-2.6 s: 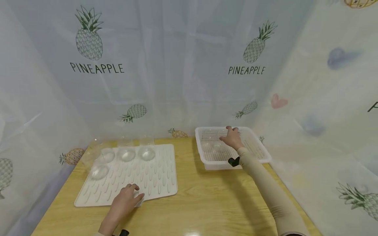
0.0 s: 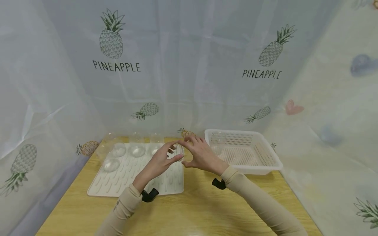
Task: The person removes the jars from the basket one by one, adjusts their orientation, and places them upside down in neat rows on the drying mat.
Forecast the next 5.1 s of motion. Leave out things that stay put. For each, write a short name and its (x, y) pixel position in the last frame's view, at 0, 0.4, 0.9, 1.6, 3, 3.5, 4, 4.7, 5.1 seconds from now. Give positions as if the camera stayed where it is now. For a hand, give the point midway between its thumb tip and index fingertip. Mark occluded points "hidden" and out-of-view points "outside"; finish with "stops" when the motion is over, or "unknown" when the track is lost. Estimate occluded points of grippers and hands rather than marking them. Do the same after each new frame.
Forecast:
clear plastic jar: (178, 151) (172, 150) (171, 151) (148, 160) (130, 158) stops
clear plastic jar: (216, 143) (216, 143) (216, 143) (216, 143) (216, 143) (216, 143) (216, 143) (220, 143) (219, 134)
left hand: (180, 149) (175, 149) (165, 149) (110, 190) (109, 193) (108, 193) (108, 194) (108, 194) (121, 172)
right hand: (180, 154) (179, 148) (189, 137) (149, 149) (128, 152) (186, 134) (220, 134) (225, 137) (219, 127)

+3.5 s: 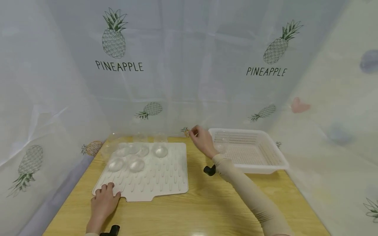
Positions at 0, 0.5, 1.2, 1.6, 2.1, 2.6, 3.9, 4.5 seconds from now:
clear plastic jar: (220, 142) (220, 142) (224, 143) (224, 134) (192, 142) (181, 151) (169, 149) (158, 158)
left hand: (114, 192) (114, 193) (114, 193) (126, 172) (180, 144) (185, 149) (141, 162) (114, 193)
right hand: (190, 133) (223, 132) (228, 135) (223, 126) (191, 139) (181, 151) (182, 136) (158, 149)

